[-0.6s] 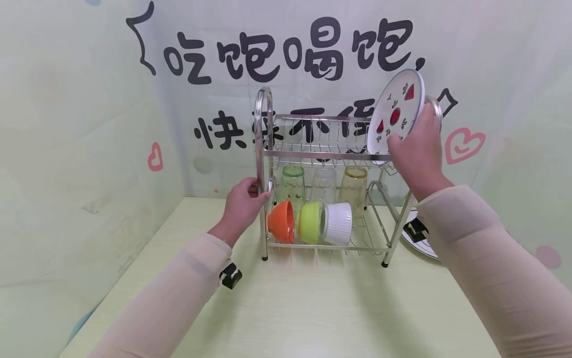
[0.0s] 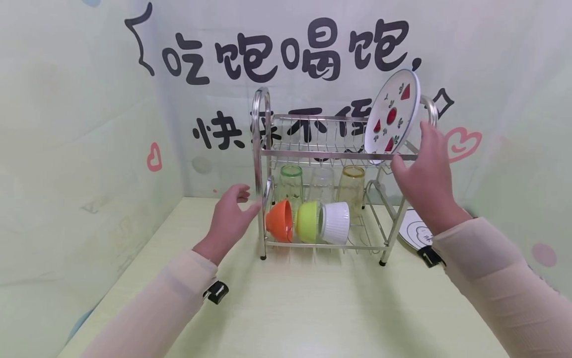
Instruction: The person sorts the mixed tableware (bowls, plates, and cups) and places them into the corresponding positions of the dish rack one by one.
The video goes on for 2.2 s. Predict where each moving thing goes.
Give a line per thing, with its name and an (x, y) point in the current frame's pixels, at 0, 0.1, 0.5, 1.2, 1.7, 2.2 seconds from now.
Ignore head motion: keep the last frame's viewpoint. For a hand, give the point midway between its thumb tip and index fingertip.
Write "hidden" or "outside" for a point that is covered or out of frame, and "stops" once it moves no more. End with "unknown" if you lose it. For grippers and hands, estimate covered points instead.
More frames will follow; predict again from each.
left hand: (248, 194) (248, 197) (249, 205) (257, 226) (264, 237) (273, 246)
right hand: (393, 138) (397, 143) (405, 165) (427, 200) (444, 216) (458, 232)

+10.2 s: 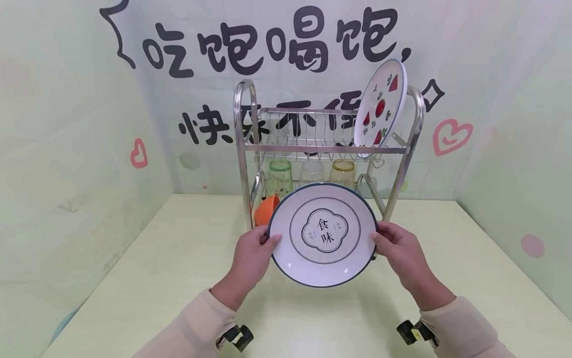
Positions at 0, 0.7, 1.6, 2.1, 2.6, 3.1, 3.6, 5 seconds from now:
blue-rimmed plate with Chinese characters: (324, 233) (326, 232) (332, 234) (334, 230) (343, 213) (358, 182) (366, 143) (370, 74)
left hand: (274, 234) (273, 231) (277, 228) (278, 224) (269, 216) (242, 197) (232, 183) (241, 184)
right hand: (363, 229) (348, 226) (350, 228) (354, 223) (364, 208) (380, 180) (391, 140) (386, 72)

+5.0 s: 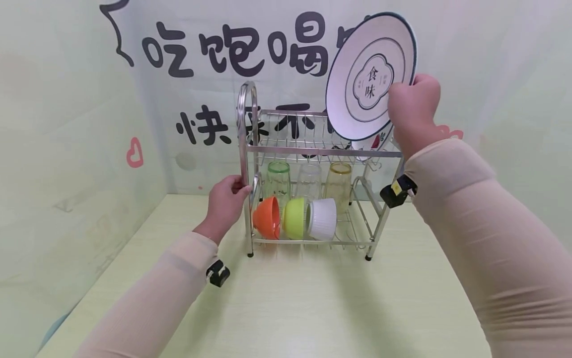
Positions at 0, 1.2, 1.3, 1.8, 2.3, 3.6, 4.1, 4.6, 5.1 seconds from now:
blue-rimmed plate with Chinese characters: (372, 80) (356, 97) (354, 100) (354, 106) (353, 111) (353, 113) (355, 114) stops
right hand: (387, 78) (360, 103) (358, 104) (357, 106) (356, 110) (361, 111) stops

